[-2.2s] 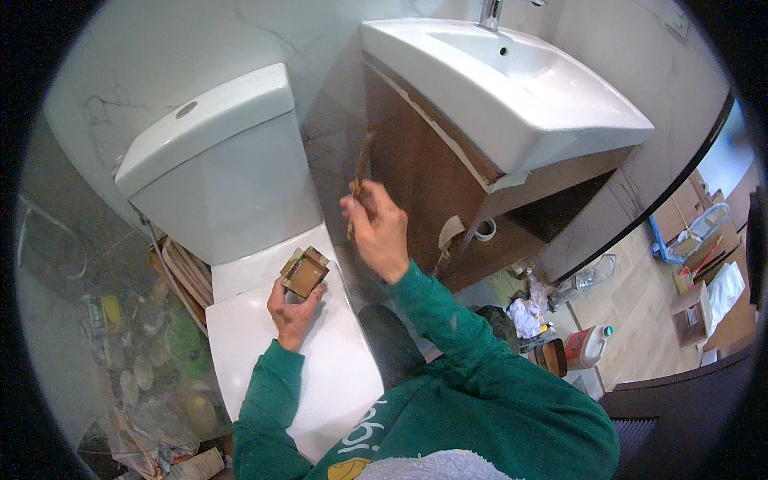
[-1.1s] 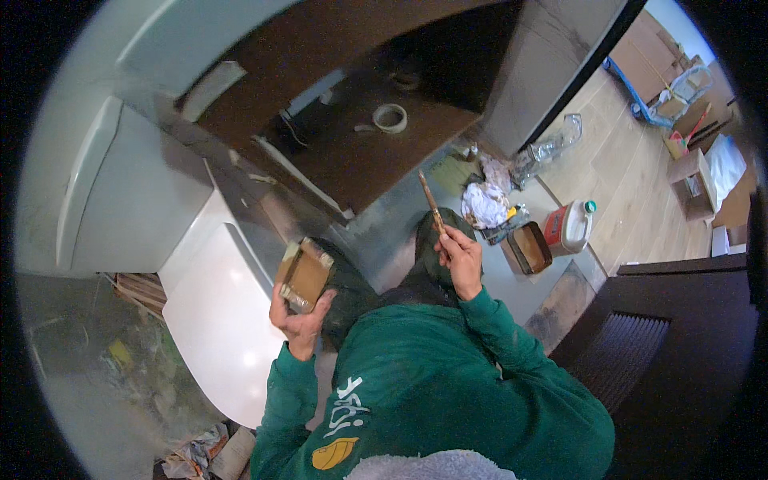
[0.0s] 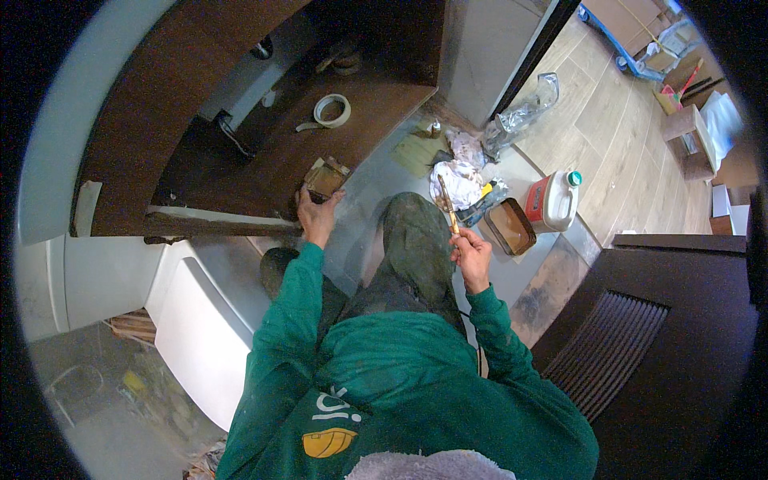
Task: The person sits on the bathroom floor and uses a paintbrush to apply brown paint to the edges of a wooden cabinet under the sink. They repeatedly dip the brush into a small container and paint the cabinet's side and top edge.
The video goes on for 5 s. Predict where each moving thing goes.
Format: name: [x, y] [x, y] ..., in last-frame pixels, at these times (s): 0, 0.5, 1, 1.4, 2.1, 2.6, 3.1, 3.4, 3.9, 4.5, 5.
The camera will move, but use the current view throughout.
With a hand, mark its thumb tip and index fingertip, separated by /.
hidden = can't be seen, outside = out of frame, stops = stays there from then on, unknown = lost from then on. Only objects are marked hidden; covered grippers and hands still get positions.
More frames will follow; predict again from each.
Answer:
small square container of brown paint: [324, 180] [312, 163] stops
thin wooden paintbrush: [449, 211] [414, 192] [334, 147] [325, 143] [323, 143] [321, 142] [319, 144] [314, 144] [318, 151] [311, 156] [235, 211]
left hand: [340, 193]/[306, 182] [331, 174]/[289, 170] [352, 220]/[303, 202] [323, 304]/[294, 293] [322, 306]/[299, 295] [321, 308]/[300, 299] [313, 307]/[295, 298] [315, 313]/[298, 306] [314, 309]/[300, 303] [295, 310]/[280, 299] [165, 277]/[161, 275]
right hand: [455, 235]/[450, 229] [430, 223]/[429, 215] [377, 158]/[376, 153] [366, 147]/[363, 136] [363, 151]/[365, 139] [361, 147]/[360, 133] [361, 146]/[362, 131] [362, 144]/[367, 135] [367, 151]/[366, 131] [370, 145]/[362, 127] [340, 251]/[338, 243]

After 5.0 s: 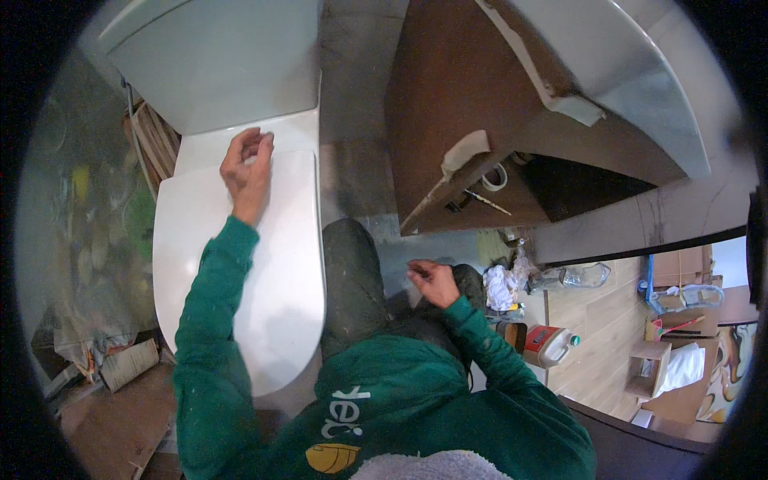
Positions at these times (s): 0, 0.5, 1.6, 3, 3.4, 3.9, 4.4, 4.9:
left hand: [270, 139]/[261, 131] [288, 116]/[278, 109] [295, 121]/[283, 112] [363, 187]/[371, 178] [364, 200]/[378, 189] [366, 200]/[377, 189] [340, 157]/[347, 144] [349, 73]/[358, 67]
right hand: [413, 271]/[414, 263] [356, 183]/[364, 186] [369, 149]/[375, 148] [381, 183]/[397, 163] [383, 195]/[396, 172] [390, 201]/[394, 183] unknown

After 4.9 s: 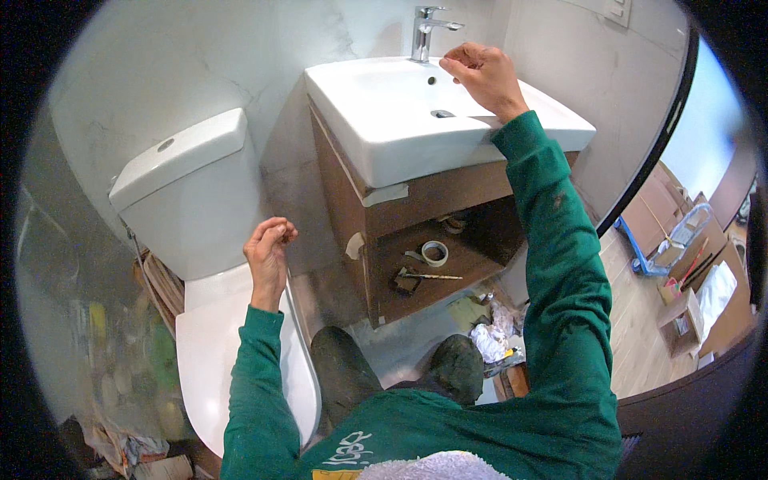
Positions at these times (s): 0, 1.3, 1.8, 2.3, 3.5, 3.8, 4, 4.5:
left hand: [277, 225]/[282, 220] [284, 216]/[288, 214] [288, 212]/[292, 210] [290, 213]/[293, 210] [296, 209]/[295, 198] [298, 208]/[297, 199] [300, 206]/[299, 200] [303, 215]/[308, 211]
right hand: [443, 61]/[447, 60] [443, 74]/[447, 76] [444, 76]/[449, 76] [447, 74]/[449, 76] [450, 73]/[455, 75] stops

